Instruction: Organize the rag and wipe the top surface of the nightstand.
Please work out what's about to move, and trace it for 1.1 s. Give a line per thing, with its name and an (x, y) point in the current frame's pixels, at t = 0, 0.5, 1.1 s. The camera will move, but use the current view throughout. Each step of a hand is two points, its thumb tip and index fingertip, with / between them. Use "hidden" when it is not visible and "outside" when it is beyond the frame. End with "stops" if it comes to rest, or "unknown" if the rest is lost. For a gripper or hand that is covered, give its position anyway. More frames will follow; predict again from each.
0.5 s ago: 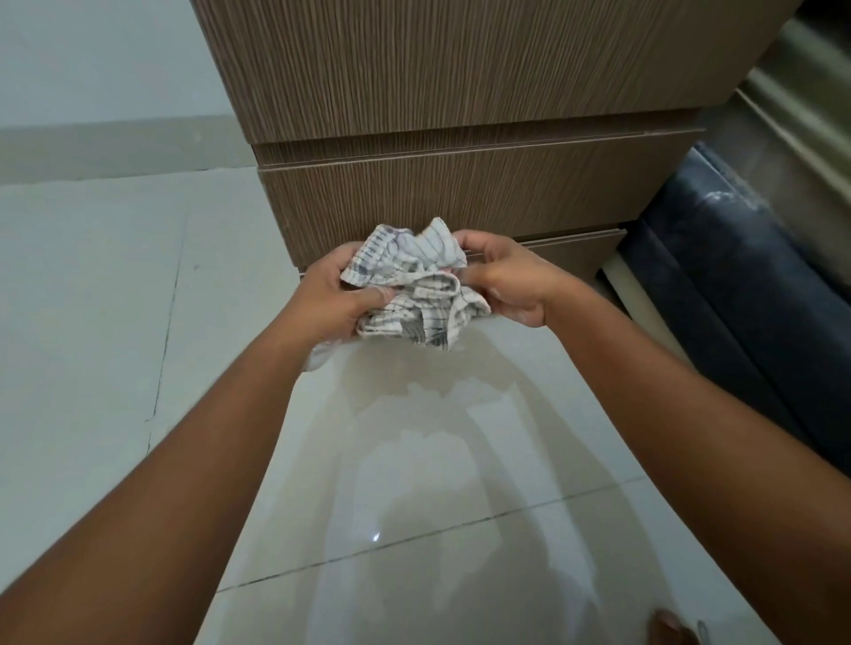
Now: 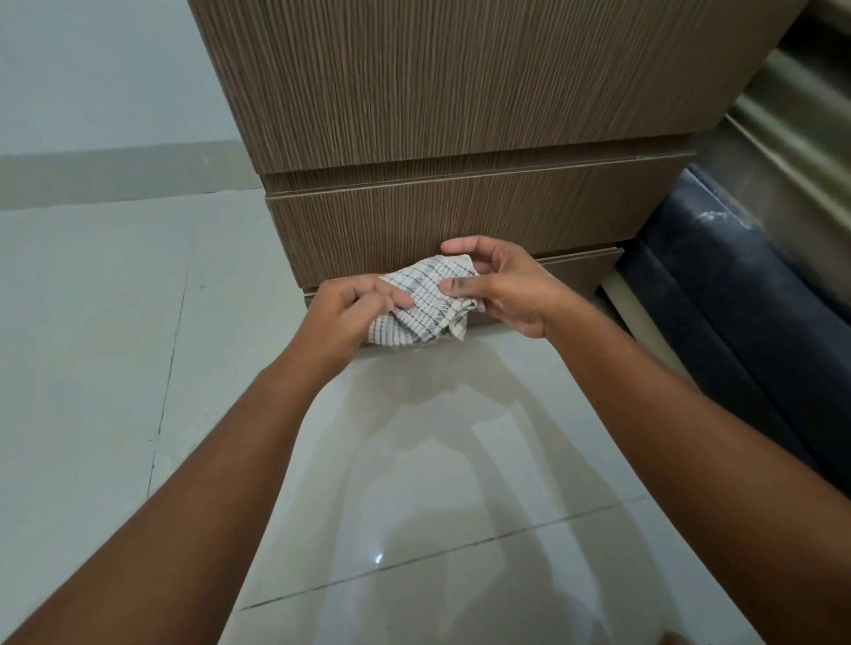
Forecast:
white checkered rag: (423, 303) (435, 296) outside
left hand: (389, 303)/(411, 307) (417, 299)/(413, 281) outside
right hand: (443, 291)/(439, 257) (456, 275)/(452, 261) outside

